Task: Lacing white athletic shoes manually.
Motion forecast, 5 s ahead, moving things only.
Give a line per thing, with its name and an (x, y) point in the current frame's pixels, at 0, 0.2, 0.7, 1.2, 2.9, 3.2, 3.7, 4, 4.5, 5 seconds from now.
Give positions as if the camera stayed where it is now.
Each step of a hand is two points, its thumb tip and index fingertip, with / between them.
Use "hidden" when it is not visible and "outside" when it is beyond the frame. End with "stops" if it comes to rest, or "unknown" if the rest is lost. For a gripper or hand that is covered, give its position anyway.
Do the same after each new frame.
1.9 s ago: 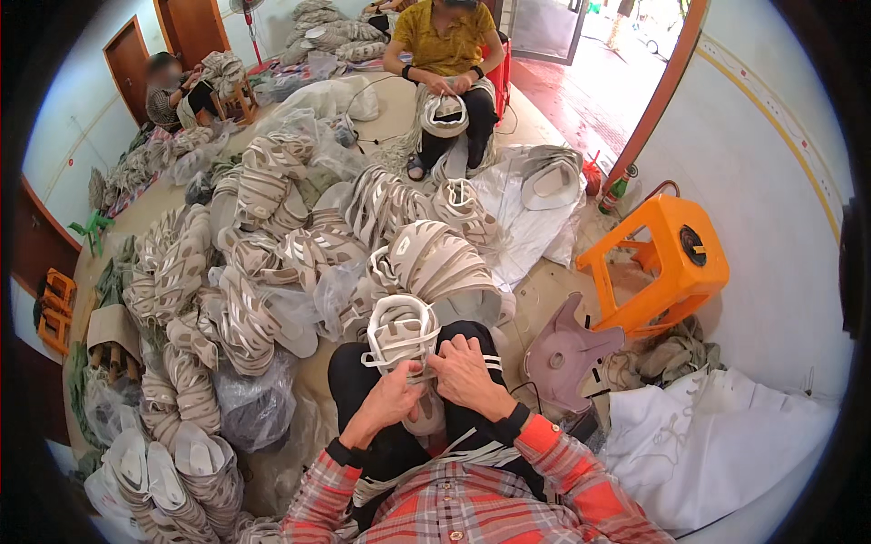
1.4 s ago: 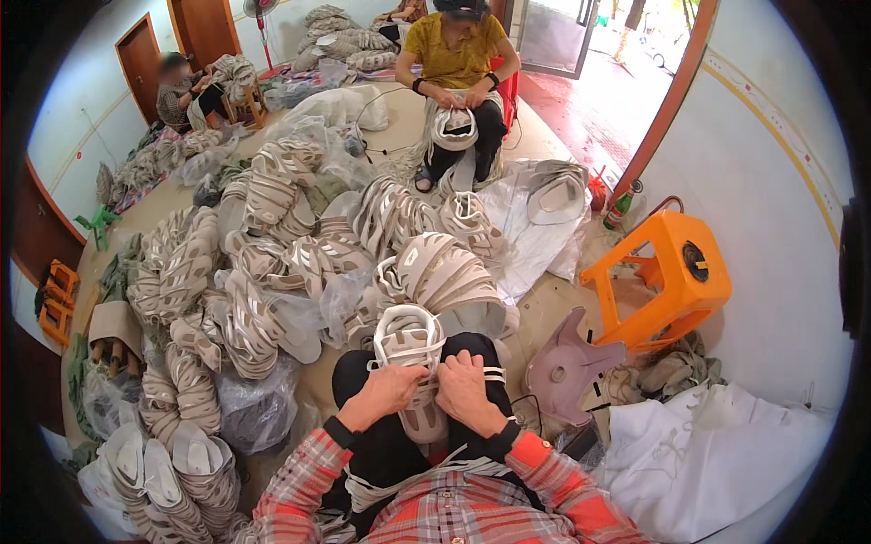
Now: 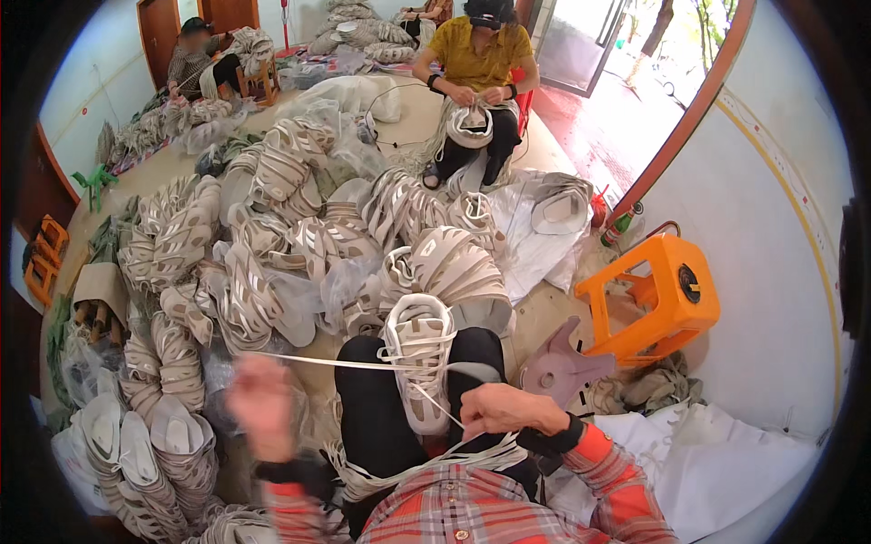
flat white shoelace: (374, 364) (317, 376) (347, 449) (397, 410) (397, 375) (397, 372) (396, 361) (397, 359) (421, 358) (409, 386)
left hand: (240, 373)/(243, 372) (97, 369)/(98, 372) (210, 366)/(218, 368) (389, 375)/(386, 372) (395, 373)/(392, 368) (396, 373)/(392, 371) (399, 370)/(396, 370) (400, 373)/(397, 371) (424, 387)/(415, 376) (400, 411)/(399, 417)
right hand: (468, 436)/(473, 429) (452, 387)/(451, 382) (370, 449)/(368, 440) (409, 397)/(407, 371) (417, 374)/(416, 367) (413, 371)/(414, 365) (413, 369)/(417, 361) (414, 371)/(418, 359) (442, 347)/(445, 348) (424, 330)/(417, 319)

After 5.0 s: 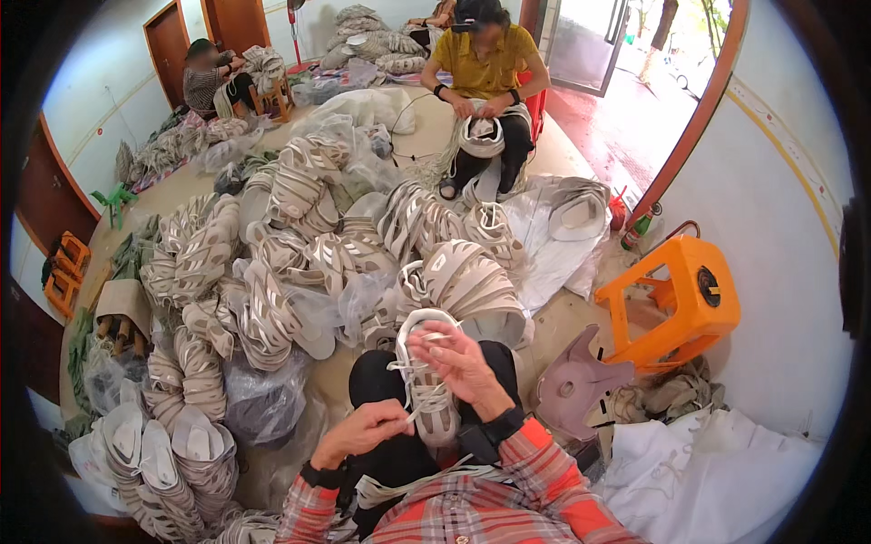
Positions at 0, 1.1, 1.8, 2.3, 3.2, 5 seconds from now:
flat white shoelace: (416, 400) (582, 415) (421, 388) (416, 361) (424, 359) (448, 386)
left hand: (407, 423)/(407, 429) (486, 464)/(503, 452) (405, 396)/(407, 391) (414, 379)/(409, 378) (424, 372)/(418, 358) (441, 394)/(439, 382)
right hand: (431, 345)/(425, 333) (783, 279)/(774, 264) (434, 378)/(431, 371) (437, 363)/(429, 359) (436, 377)/(445, 365) (466, 379)/(467, 374)

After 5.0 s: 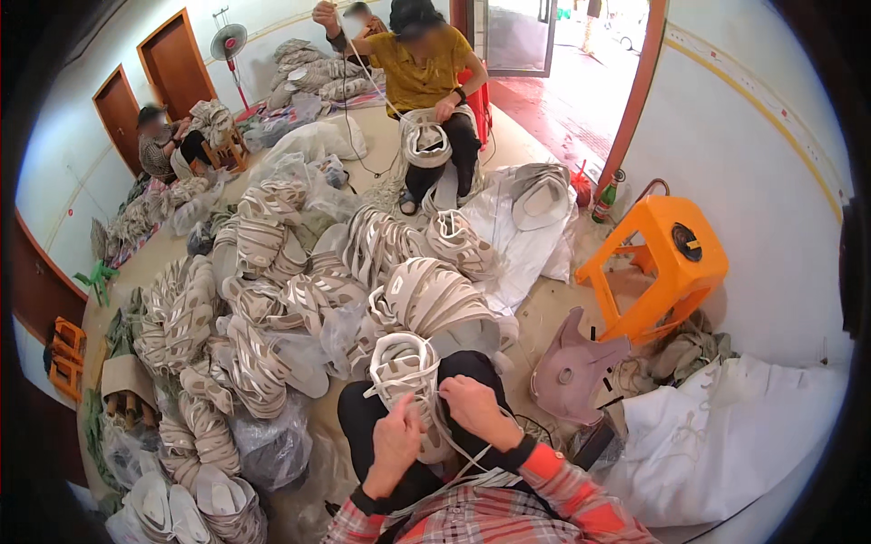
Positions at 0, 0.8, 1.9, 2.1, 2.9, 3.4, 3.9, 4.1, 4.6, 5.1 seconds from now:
flat white shoelace: (431, 404) (428, 400) (374, 388) (343, 393) (402, 440) (392, 407) (389, 398) (389, 397) (360, 403) (452, 354)
left hand: (423, 414)/(420, 402) (410, 406)/(425, 387) (289, 394)/(295, 394) (195, 403)/(197, 398) (367, 418)/(374, 418) (382, 400)/(376, 404) (383, 394)/(391, 405) (386, 394)/(391, 407) (311, 419)/(309, 404) (370, 412)/(375, 409)
right hand: (447, 394)/(447, 389) (435, 390)/(440, 390) (446, 437)/(455, 435) (443, 420)/(444, 414) (411, 418)/(406, 405) (397, 399)/(386, 391) (397, 388)/(394, 389) (395, 385)/(394, 384) (410, 340)/(409, 345) (556, 288)/(553, 277)

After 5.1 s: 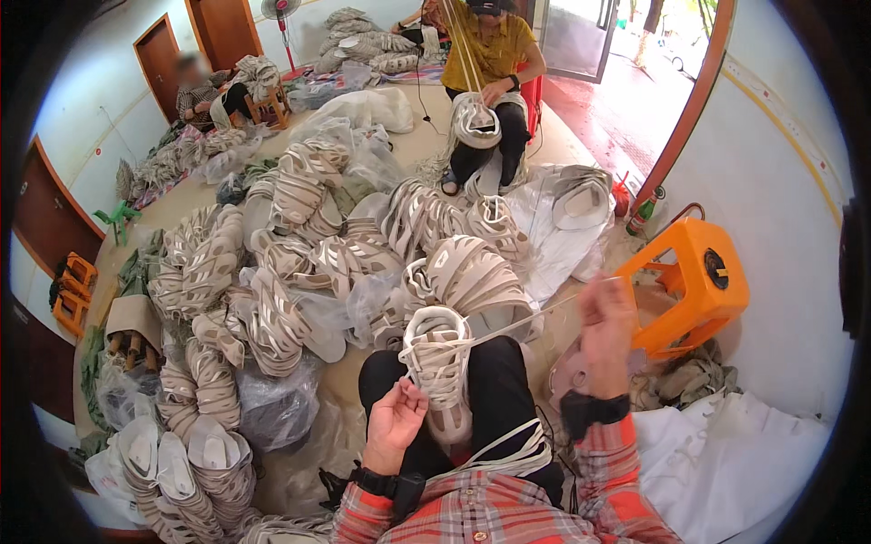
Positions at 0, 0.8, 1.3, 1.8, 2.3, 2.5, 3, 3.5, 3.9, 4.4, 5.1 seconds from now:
flat white shoelace: (497, 333) (565, 346) (530, 393) (459, 358) (446, 354) (442, 354) (448, 348) (448, 359) (446, 345) (430, 359) (449, 372)
left hand: (398, 381)/(405, 380) (490, 369)/(490, 351) (490, 406)/(496, 399) (434, 354)/(440, 339) (415, 369)/(414, 366) (406, 377)/(404, 373) (451, 352)/(452, 347) (424, 349)/(425, 340) (388, 320)/(390, 329) (351, 360)/(358, 365) (457, 420)/(460, 420)
right hand: (608, 285)/(606, 274) (661, 320)/(655, 320) (563, 334)/(557, 332) (469, 361)/(469, 359) (463, 355)/(465, 352) (464, 356)/(464, 353) (462, 353)/(462, 350) (459, 385)/(468, 383) (496, 357)/(505, 351) (481, 395)/(483, 387) (464, 379)/(455, 366)

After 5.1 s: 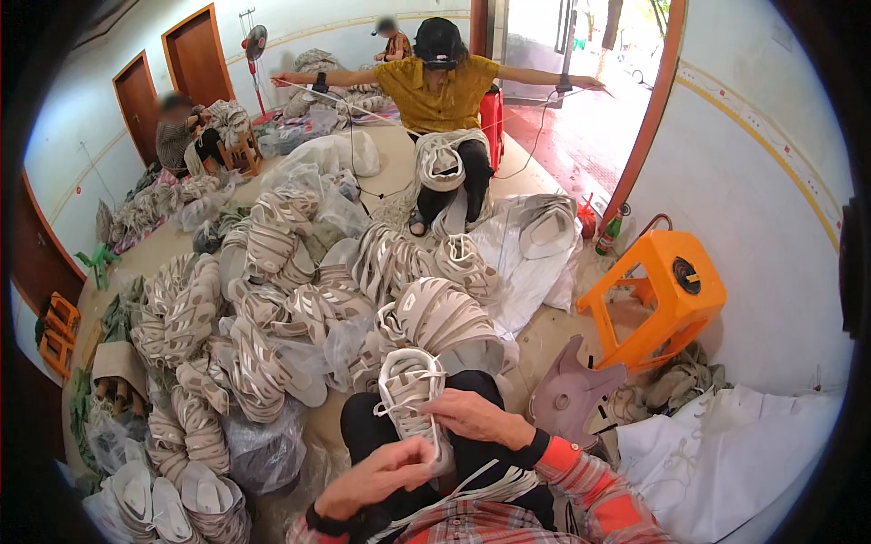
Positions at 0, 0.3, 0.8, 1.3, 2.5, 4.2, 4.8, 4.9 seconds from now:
beige and white shoe upper: (415, 405) (417, 415) (408, 424) (414, 416) (387, 328) stops
flat white shoelace: (419, 412) (440, 406) (408, 406) (411, 411) hidden hidden hidden hidden
left hand: (426, 457)/(429, 456) (417, 381)/(420, 369) (390, 395)/(401, 396) (385, 379)/(382, 372) (415, 366)/(415, 350) (416, 400)/(420, 389) (408, 419)/(396, 390) (408, 418)/(398, 388)
right hand: (434, 417)/(423, 406) (437, 423)/(432, 418) (412, 398)/(404, 395) (470, 371)/(473, 343) (467, 371)/(465, 356) (457, 393)/(449, 384) (463, 440)/(457, 432) (479, 473)/(476, 470)

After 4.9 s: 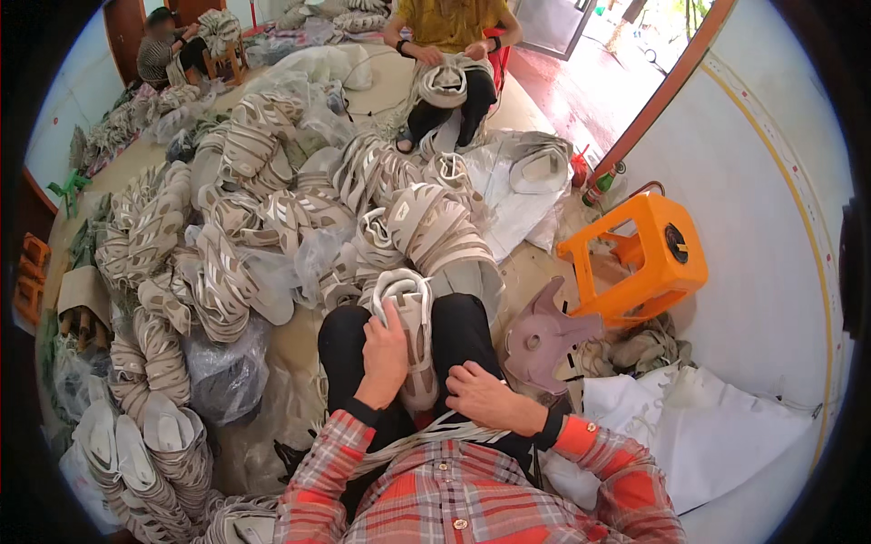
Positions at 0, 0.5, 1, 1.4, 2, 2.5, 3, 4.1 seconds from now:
flat white shoelace: (442, 418) (388, 432) (339, 396) (463, 400) (464, 387) (467, 384) (481, 373) (485, 389)
left hand: (391, 338)/(384, 303) (219, 453)/(219, 431) (124, 400)/(125, 393) (460, 399)/(459, 384) (454, 385)/(453, 381) (454, 380)/(456, 383) (478, 374)/(472, 369) (388, 441)/(393, 439)
right hand: (462, 406)/(460, 402) (528, 390)/(518, 388) (537, 362)/(533, 358) (462, 406)/(467, 380) (477, 389)/(474, 375) (479, 389)/(478, 384) (485, 375)/(486, 369) (581, 330)/(578, 329)

